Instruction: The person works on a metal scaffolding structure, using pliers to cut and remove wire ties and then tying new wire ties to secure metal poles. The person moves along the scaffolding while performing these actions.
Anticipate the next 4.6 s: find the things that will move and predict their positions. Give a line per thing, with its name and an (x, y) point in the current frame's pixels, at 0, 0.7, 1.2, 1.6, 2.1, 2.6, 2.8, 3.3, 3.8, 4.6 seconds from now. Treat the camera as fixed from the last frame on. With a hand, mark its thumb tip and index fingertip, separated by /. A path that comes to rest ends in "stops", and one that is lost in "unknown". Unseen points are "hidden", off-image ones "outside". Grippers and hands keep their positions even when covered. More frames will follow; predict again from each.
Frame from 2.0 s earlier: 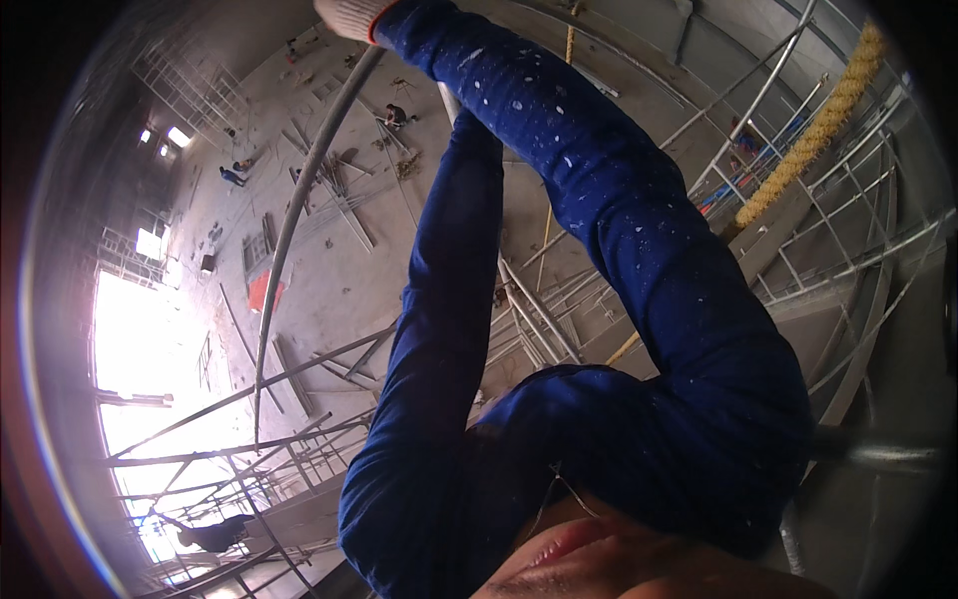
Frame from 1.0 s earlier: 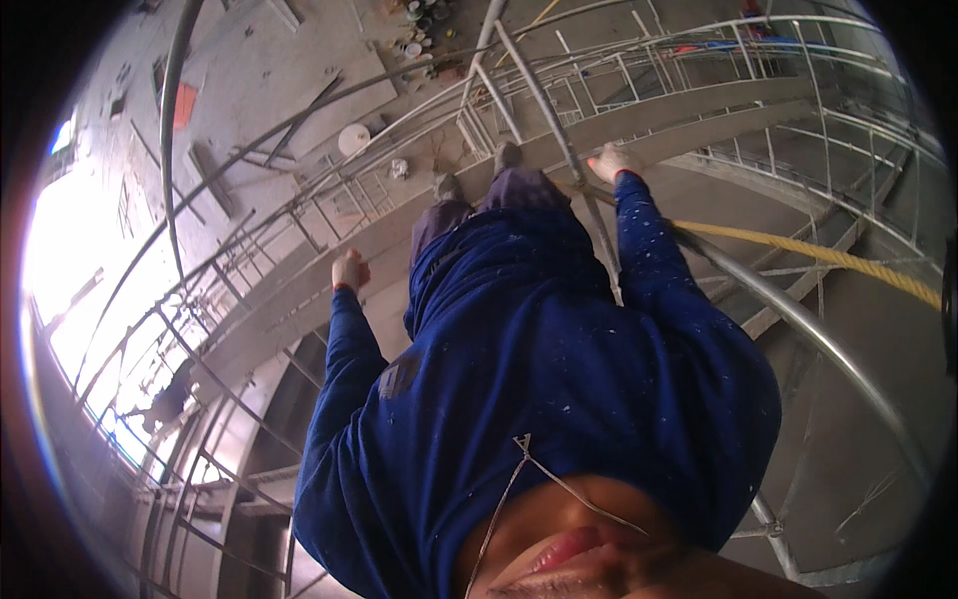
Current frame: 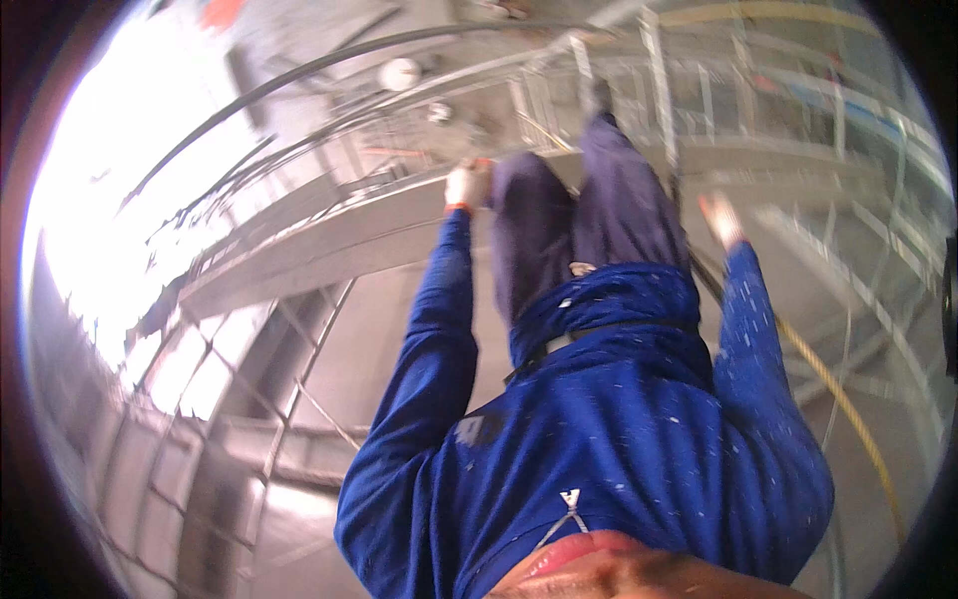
left hand: (483, 164)/(480, 173) (587, 54)/(583, 54) (596, 51)/(598, 53) (581, 47)/(594, 45) (584, 49)/(592, 49) (596, 56)/(603, 60) (593, 56)/(595, 60) (585, 50)/(595, 50) (596, 55)/(599, 60) (609, 42)/(612, 48)
right hand: (693, 202)/(701, 206) (605, 55)/(601, 52) (612, 59)/(608, 55) (661, 85)/(657, 79) (618, 121)/(615, 114) (596, 121)/(591, 118) (598, 119)/(593, 115) (655, 90)/(674, 77) (667, 101)/(684, 84) (663, 89)/(677, 69)

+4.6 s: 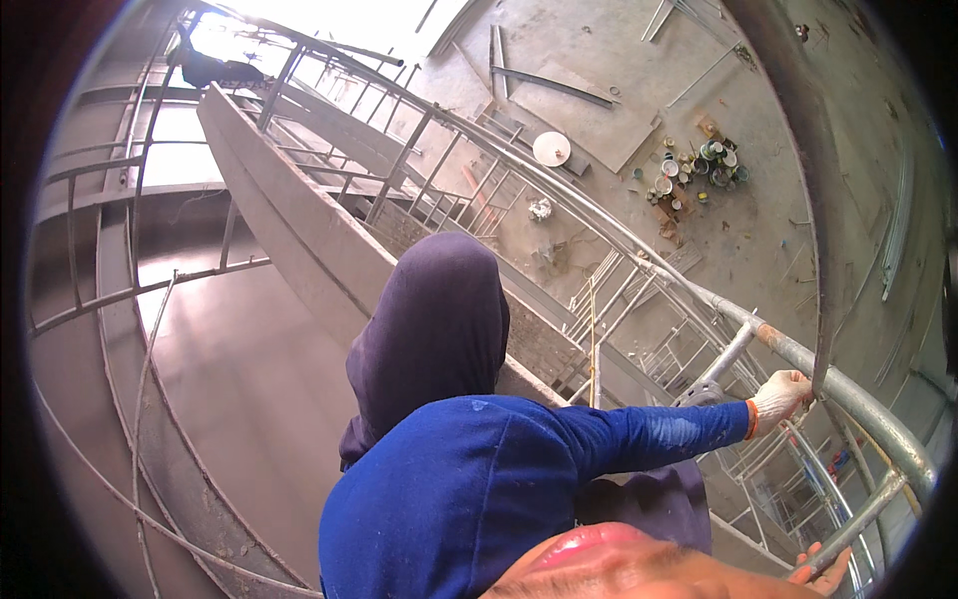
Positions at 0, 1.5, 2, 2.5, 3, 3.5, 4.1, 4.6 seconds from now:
left hand: (814, 384)/(808, 393) (796, 372)/(789, 357) (787, 347)/(789, 344) (786, 382)/(779, 363) (788, 339)/(787, 336) (792, 349)/(784, 345) (786, 362)/(784, 354) (784, 342)/(787, 336)
right hand: (815, 560)/(849, 547) (779, 372)/(784, 355) (782, 362)/(780, 350) (781, 371)/(782, 353) (797, 368)/(794, 350) (785, 386)/(788, 365) (792, 386)/(787, 361) (785, 367)/(775, 352)

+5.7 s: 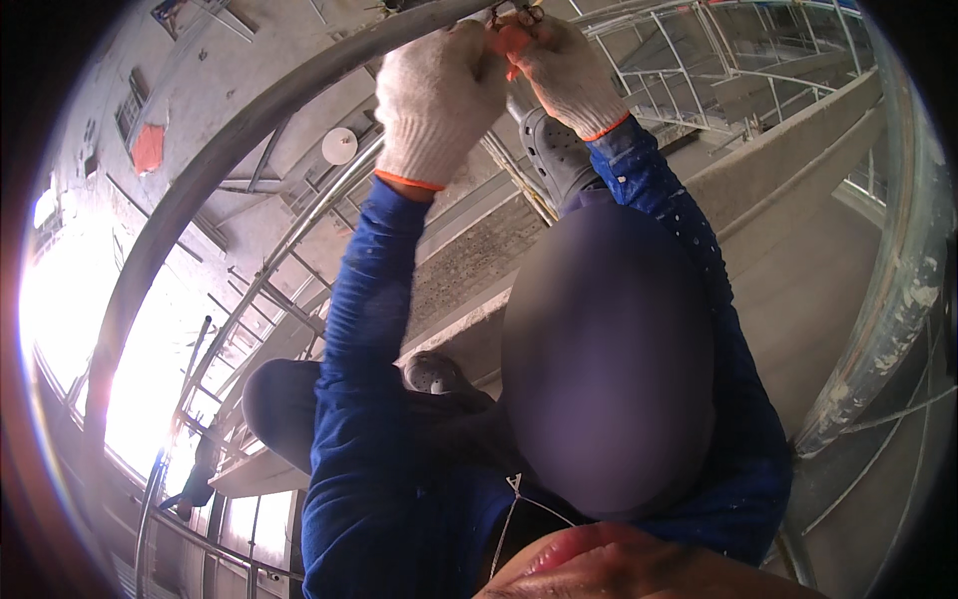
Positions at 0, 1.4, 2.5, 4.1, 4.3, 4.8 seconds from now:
thin twisted wire tie: (509, 18) (509, 11) (524, 6) (525, 8) (520, 6) outside
left hand: (503, 46)/(491, 44) (502, 13)/(504, 9) (513, 32)/(505, 37) (514, 46)/(510, 19) (503, 26)/(496, 19) outside
right hand: (507, 40)/(494, 38) (517, 14)/(509, 21) (519, 6)/(496, 15) (553, 14)/(528, 6) (548, 31)/(517, 24) outside

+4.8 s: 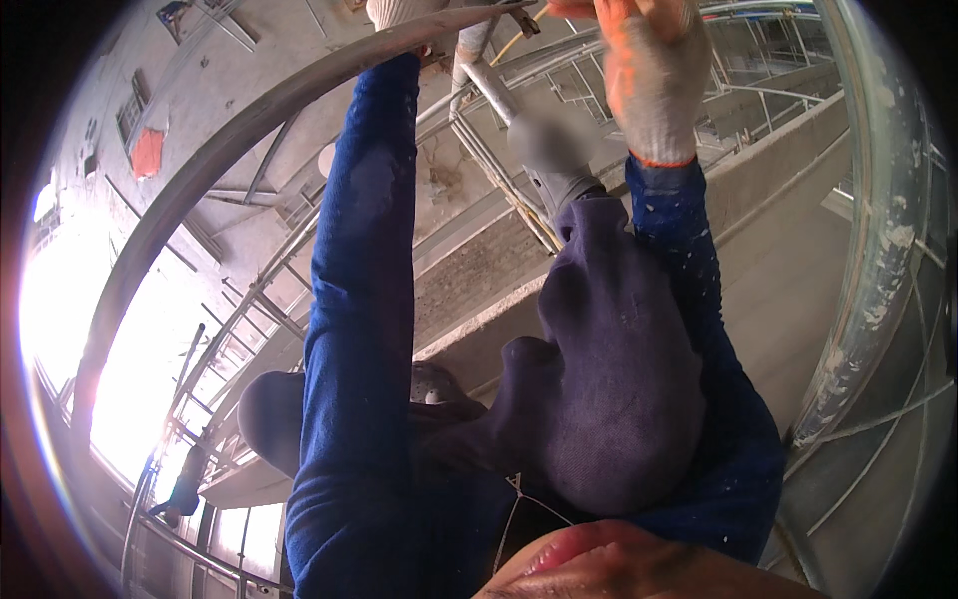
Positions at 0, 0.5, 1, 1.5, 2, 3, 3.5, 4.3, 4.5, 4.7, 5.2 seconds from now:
long gray metal brace pole: (195, 177) (195, 177) (195, 177) (195, 177) (201, 178) (209, 220) (193, 231) (215, 208) (221, 220) (220, 220) (136, 329)
thin twisted wire tie: (530, 21) (531, 29) (526, 28) (537, 29) (529, 26) (526, 39) (514, 42) hidden hidden hidden hidden
left hand: outside (507, 45)/(516, 28) (497, 27)/(532, 26) (439, 61)/(419, 21) (263, 37)/(313, 88) (293, 65)/(342, 108) (286, 75)/(335, 110) (136, 257)/(177, 270) (173, 240)/(187, 278) (161, 229)/(190, 277) (181, 207)/(241, 216)
right hand: outside (540, 32)/(543, 3) (541, 29)/(542, 17) (543, 45)/(555, 43) (537, 52)/(553, 50) (522, 58)/(537, 55) (513, 61)/(529, 49) (346, 80)/(397, 68) (357, 91)/(403, 81) (357, 98)/(404, 84) (417, 110)/(415, 71)

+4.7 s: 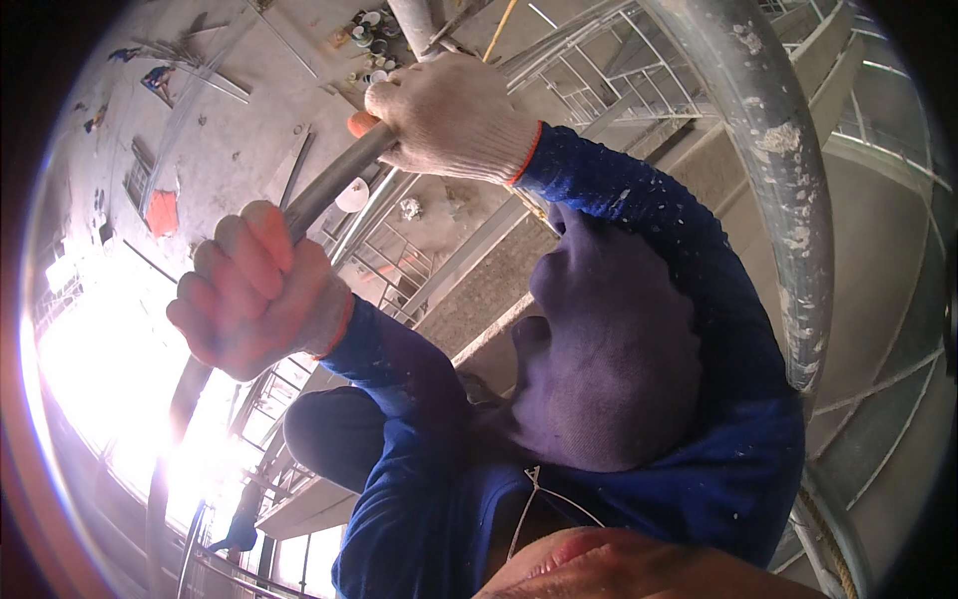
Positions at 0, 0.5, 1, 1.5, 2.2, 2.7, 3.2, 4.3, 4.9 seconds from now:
long gray metal brace pole: (254, 270) (204, 349) (146, 467) (140, 481) outside stops
left hand: (206, 285)/(238, 322) (218, 264)/(273, 263) (179, 269)/(214, 237) (119, 426)/(120, 402) unknown
right hand: (355, 143)/(395, 123) (413, 142)/(402, 107) unknown

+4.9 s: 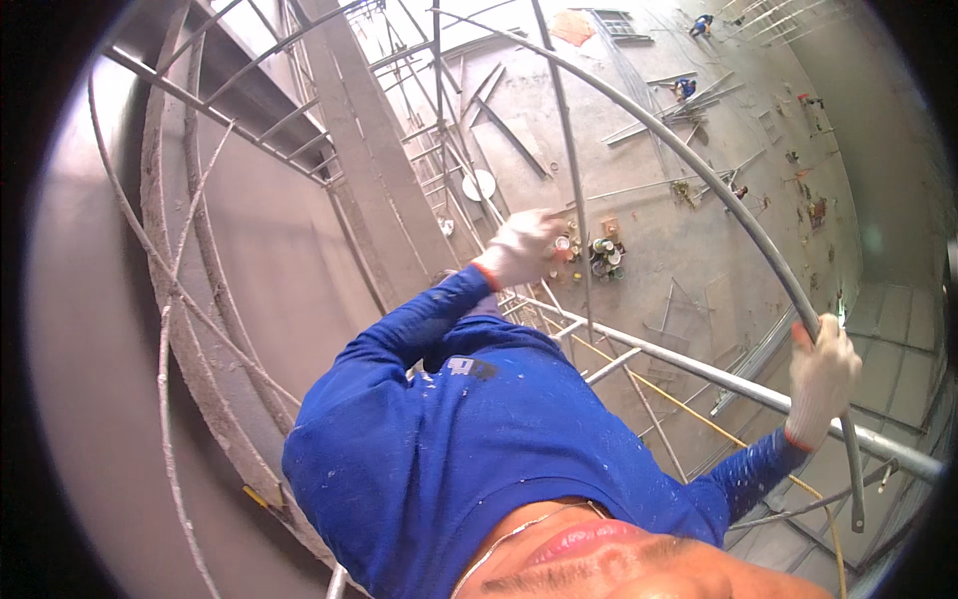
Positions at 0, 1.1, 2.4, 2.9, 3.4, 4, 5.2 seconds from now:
long gray metal brace pole: (674, 142) (553, 65) (490, 36) (475, 4) stops
left hand: (561, 257)/(559, 238) (314, 148)/(312, 156) (351, 18)/(347, 23) (421, 5)/(427, 13) (437, 2)/(441, 2) (431, 8)/(431, 12) (432, 3)/(431, 4)
right hand: (803, 324)/(823, 327) (563, 52)/(583, 66) (547, 35)/(564, 41) (405, 28)/(409, 27) (423, 17)/(424, 19) (430, 8)/(430, 5) (432, 10)/(434, 10)

